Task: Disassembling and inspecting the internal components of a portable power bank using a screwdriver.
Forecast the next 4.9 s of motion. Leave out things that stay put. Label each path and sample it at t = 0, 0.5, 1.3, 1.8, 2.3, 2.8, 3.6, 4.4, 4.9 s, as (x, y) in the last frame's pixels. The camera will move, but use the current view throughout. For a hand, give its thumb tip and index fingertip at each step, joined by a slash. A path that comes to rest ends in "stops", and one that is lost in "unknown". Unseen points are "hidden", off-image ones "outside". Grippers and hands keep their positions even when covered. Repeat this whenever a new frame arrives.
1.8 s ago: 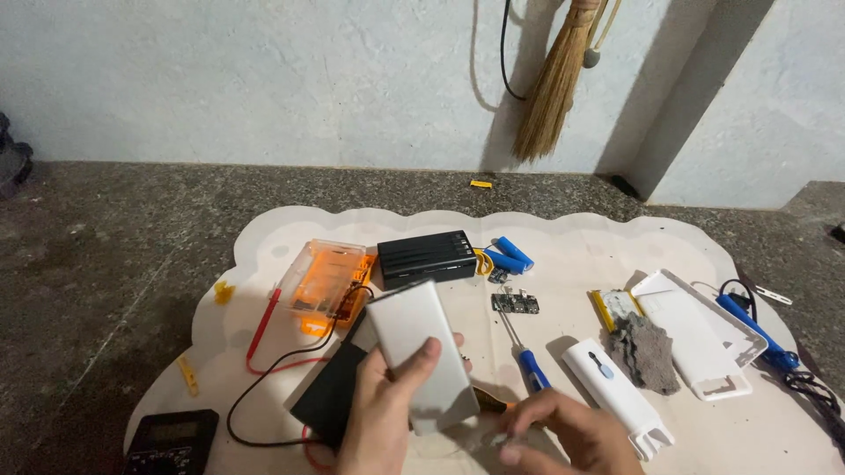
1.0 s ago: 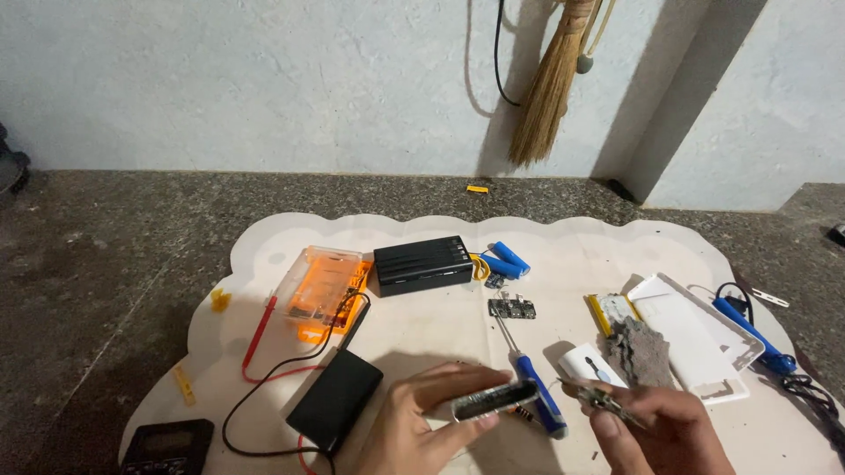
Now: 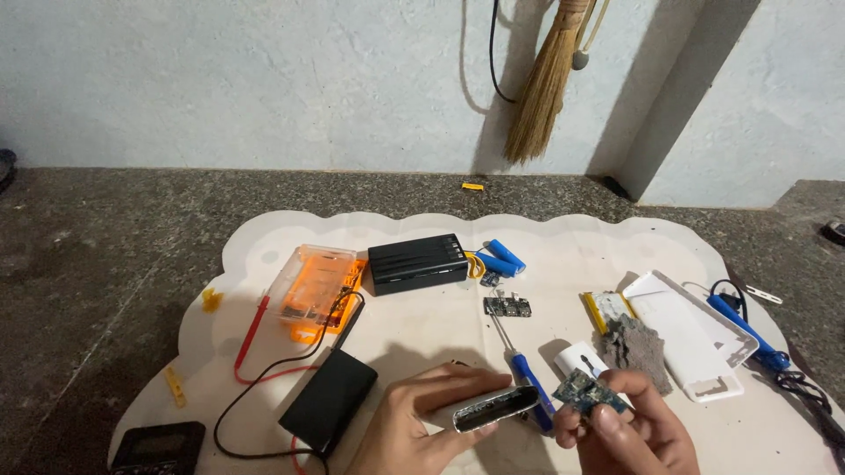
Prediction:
silver power bank casing: (491, 408) (495, 412) (498, 421) (491, 440) (489, 449) (487, 450) (484, 449) stops
green circuit board with USB ports: (590, 396) (591, 389) (590, 398) (582, 429) (575, 474) (576, 473) outside outside (544, 474)
left hand: (491, 425)/(502, 383) (492, 432)/(506, 384) (487, 433)/(505, 390) (486, 465)/(513, 413) (490, 465)/(515, 423) (489, 469)/(516, 422) (493, 464)/(508, 425) (492, 468)/(512, 417) (484, 462)/(510, 420)
right hand: (606, 409)/(603, 385) (605, 406)/(605, 384) (604, 409)/(596, 387) (598, 424)/(607, 413) (579, 463)/(583, 451) (603, 450)/(590, 453) (555, 473)/(559, 459) outside/(547, 464) (539, 468)/(546, 458)

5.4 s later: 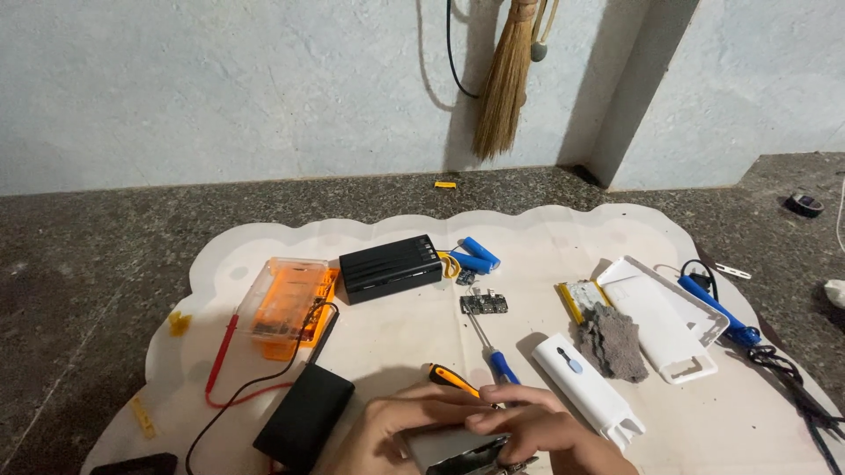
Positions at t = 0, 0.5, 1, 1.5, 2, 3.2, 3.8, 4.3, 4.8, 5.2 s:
silver power bank casing: (453, 450) (424, 404) (417, 409) (423, 414) (423, 416) (415, 416) (436, 435) (458, 463) (463, 468) (482, 469)
green circuit board with USB ports: (512, 467) (565, 382) (538, 371) (533, 372) (533, 371) (554, 357) (586, 437) (569, 465) (559, 472) hidden
left hand: (456, 459)/(478, 420) (441, 401)/(439, 366) (411, 384)/(449, 362) (425, 398)/(453, 383) (429, 406)/(456, 383) (426, 400)/(450, 376) (461, 446)/(472, 407) (476, 460)/(487, 428) stops
right hand: (512, 469)/(513, 452) (572, 401)/(564, 389) (554, 382)/(546, 367) (548, 381)/(547, 362) (548, 382)/(546, 363) (565, 375)/(564, 358) (604, 422)/(600, 403) (569, 454)/(572, 436) (556, 466)/(554, 448) (540, 464)/(542, 459)

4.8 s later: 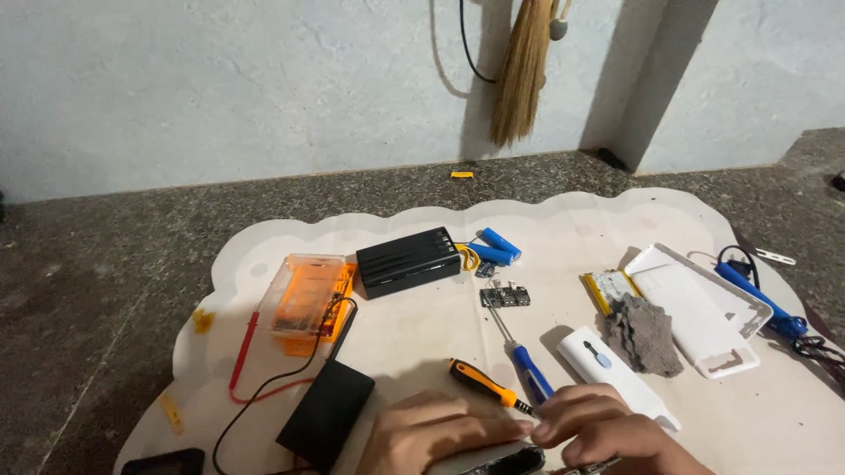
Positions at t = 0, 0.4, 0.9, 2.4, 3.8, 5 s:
silver power bank casing: (486, 462) (507, 462) (515, 461) (493, 450) (488, 446) (477, 449)
left hand: (497, 452)/(513, 427) (494, 450)/(513, 424) (490, 442)/(508, 432) (502, 433)/(508, 422) (500, 448)/(516, 425) (501, 438)/(507, 419)
right hand: (585, 460)/(582, 442) (567, 459)/(569, 453) (547, 455)/(555, 463) (531, 462)/(531, 454) (533, 458)/(532, 444) (535, 461)/(542, 462)

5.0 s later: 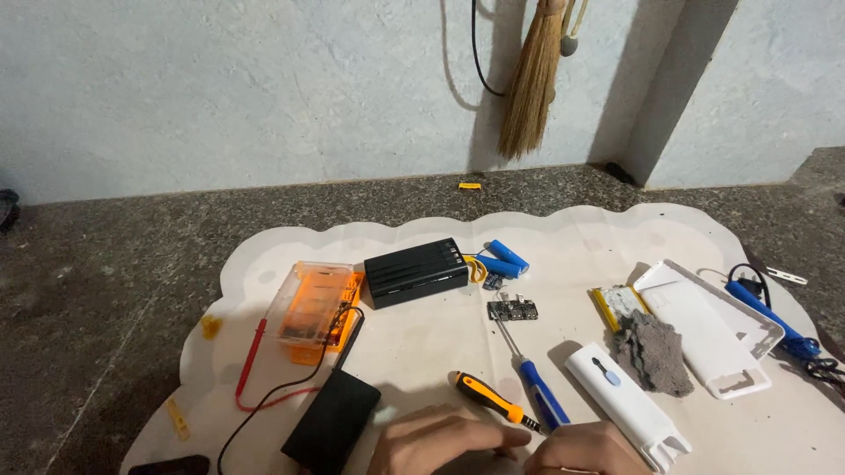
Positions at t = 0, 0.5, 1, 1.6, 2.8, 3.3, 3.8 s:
silver power bank casing: (481, 466) (478, 464) (482, 461) (485, 464) (477, 465) (515, 450) (495, 440)
green circuit board with USB ports: hidden hidden hidden hidden hidden (540, 452) (518, 437)
left hand: (505, 455)/(511, 436) (499, 449)/(507, 430) (494, 447)/(498, 431) (502, 450)/(500, 442) (498, 449)/(492, 445) (527, 445)/(529, 421) (514, 434)/(503, 400)
right hand: outside outside/(541, 463) (536, 461)/(528, 442) (534, 464)/(536, 451) (539, 465)/(539, 460) (551, 443)/(550, 418) (557, 466)/(552, 442)

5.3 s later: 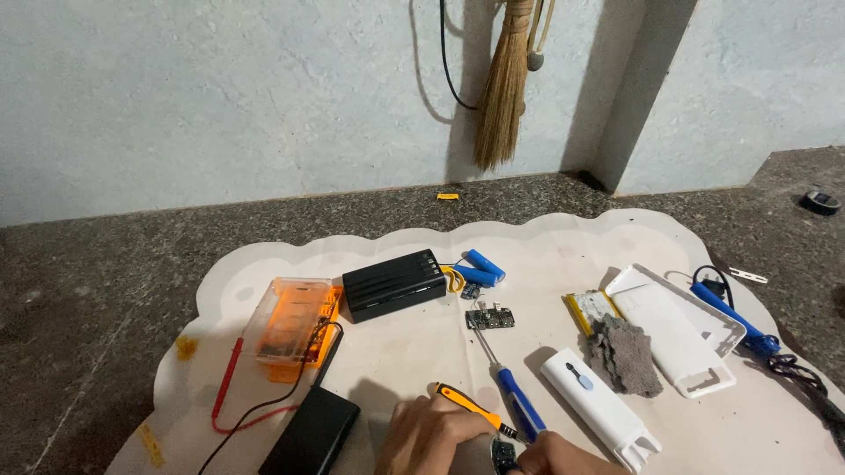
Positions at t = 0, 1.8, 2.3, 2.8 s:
silver power bank casing: (478, 458) (423, 460) (430, 458) (431, 455)
green circuit board with USB ports: (503, 457) hidden hidden (578, 471)
left hand: (498, 451)/(478, 418) (476, 468)/(438, 412) (499, 455)/(439, 407) (499, 463)/(440, 397)

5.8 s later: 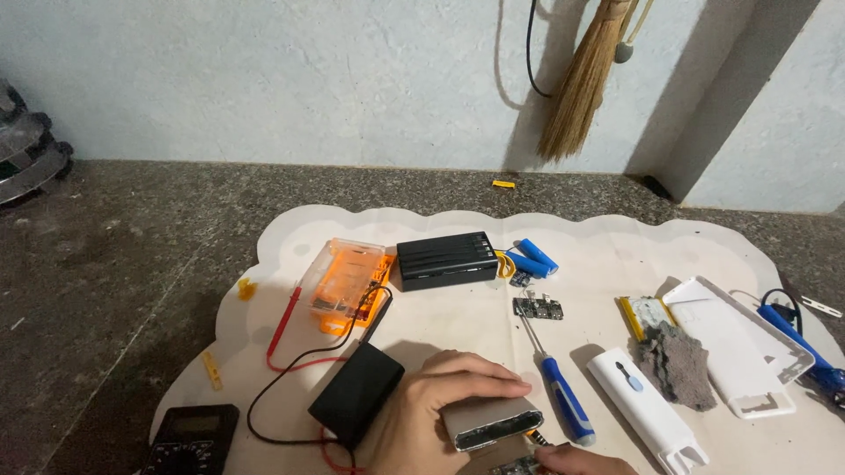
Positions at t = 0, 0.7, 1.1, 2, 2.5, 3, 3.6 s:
green circuit board with USB ports: (519, 467) (504, 462) (505, 462) hidden hidden (515, 449) (517, 447)
left hand: (513, 436)/(527, 392) (519, 441)/(532, 392) (518, 434)/(534, 394) (497, 432)/(532, 394) (528, 445)/(533, 396) (516, 442)/(533, 399) (533, 450)/(532, 401)
right hand: (547, 449)/(546, 451) (532, 463)/(516, 443) (531, 465)/(518, 449) unknown

